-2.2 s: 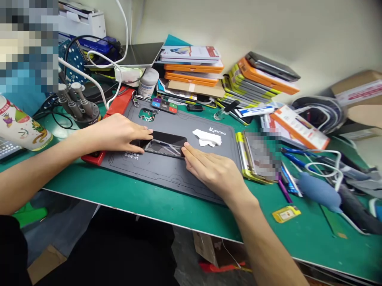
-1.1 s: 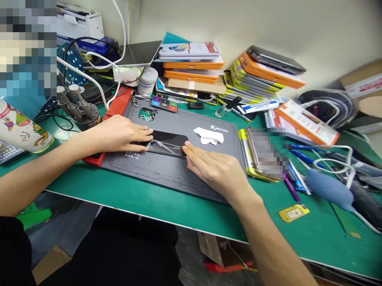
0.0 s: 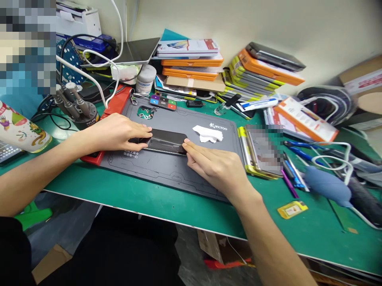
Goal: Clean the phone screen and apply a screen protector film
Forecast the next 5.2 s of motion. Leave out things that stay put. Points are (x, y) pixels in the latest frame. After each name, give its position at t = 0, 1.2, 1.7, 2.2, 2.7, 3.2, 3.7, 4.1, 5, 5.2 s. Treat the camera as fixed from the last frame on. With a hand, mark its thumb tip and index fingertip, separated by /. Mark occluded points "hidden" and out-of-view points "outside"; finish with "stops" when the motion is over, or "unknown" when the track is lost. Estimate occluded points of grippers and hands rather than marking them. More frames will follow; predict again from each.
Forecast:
left hand: (144, 146)/(152, 139) (145, 149)/(155, 130) (144, 152)/(156, 123) stops
right hand: (192, 154)/(179, 146) (182, 152)/(189, 126) (180, 153)/(188, 125) (183, 151)/(191, 121) (182, 152)/(188, 124) (184, 152)/(188, 124) (184, 153)/(186, 128) stops

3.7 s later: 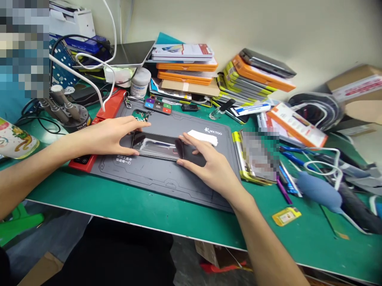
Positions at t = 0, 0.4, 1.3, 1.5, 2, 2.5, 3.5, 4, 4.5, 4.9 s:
right hand: (179, 160)/(180, 134) (179, 160)/(179, 136) (178, 160)/(178, 136) (178, 160)/(178, 136) (179, 159)/(179, 135) (178, 159)/(181, 135) (181, 159)/(184, 133) (181, 159)/(182, 145) (181, 159)/(181, 142) (179, 158)/(179, 136)

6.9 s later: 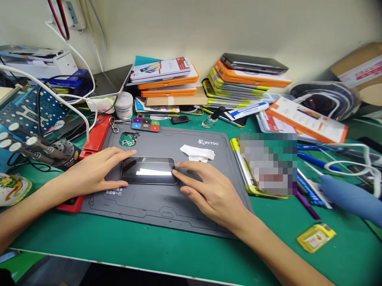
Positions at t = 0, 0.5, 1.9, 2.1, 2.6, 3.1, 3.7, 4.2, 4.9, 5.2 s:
right hand: (182, 186)/(174, 173) (182, 197)/(175, 184) (176, 188)/(166, 162) (176, 191)/(166, 164) (178, 184)/(171, 177) (181, 181)/(173, 183) (185, 181)/(177, 184) (168, 190)/(165, 158) (176, 183)/(165, 172) (179, 182)/(165, 180)

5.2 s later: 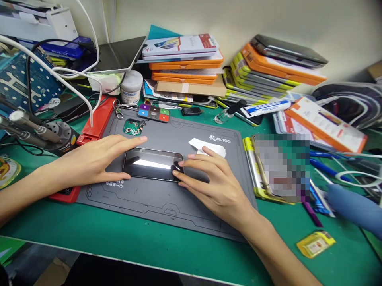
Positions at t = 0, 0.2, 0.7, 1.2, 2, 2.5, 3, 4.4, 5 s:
right hand: (186, 178)/(172, 175) (188, 177)/(173, 180) (193, 179)/(183, 177) (171, 187)/(173, 153) (179, 179)/(170, 165) (183, 179)/(173, 177) (185, 184)/(174, 186) (181, 181)/(167, 177) (192, 176)/(182, 165)

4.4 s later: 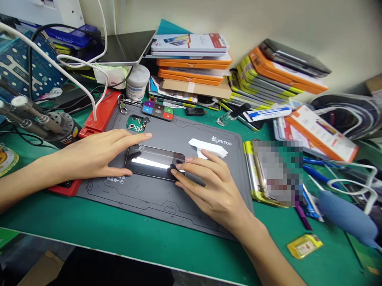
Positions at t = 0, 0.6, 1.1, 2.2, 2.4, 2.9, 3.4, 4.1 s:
white cleaning wipe: (208, 148) (208, 148) (208, 148) (208, 148) (208, 148) (208, 148) (208, 148) (195, 151)
left hand: (130, 172)/(147, 136) (130, 171)/(148, 137) (129, 172)/(147, 138) (129, 174)/(146, 138) (129, 174)/(146, 139) (128, 174)/(145, 139) (129, 175)/(147, 139) (101, 190)/(75, 194)
right hand: (183, 179)/(169, 174) (194, 174)/(186, 163) (171, 180)/(167, 153) (187, 183)/(170, 185) (186, 178)/(178, 160) (169, 183)/(164, 161) (174, 200)/(166, 177) (207, 158)/(199, 149)

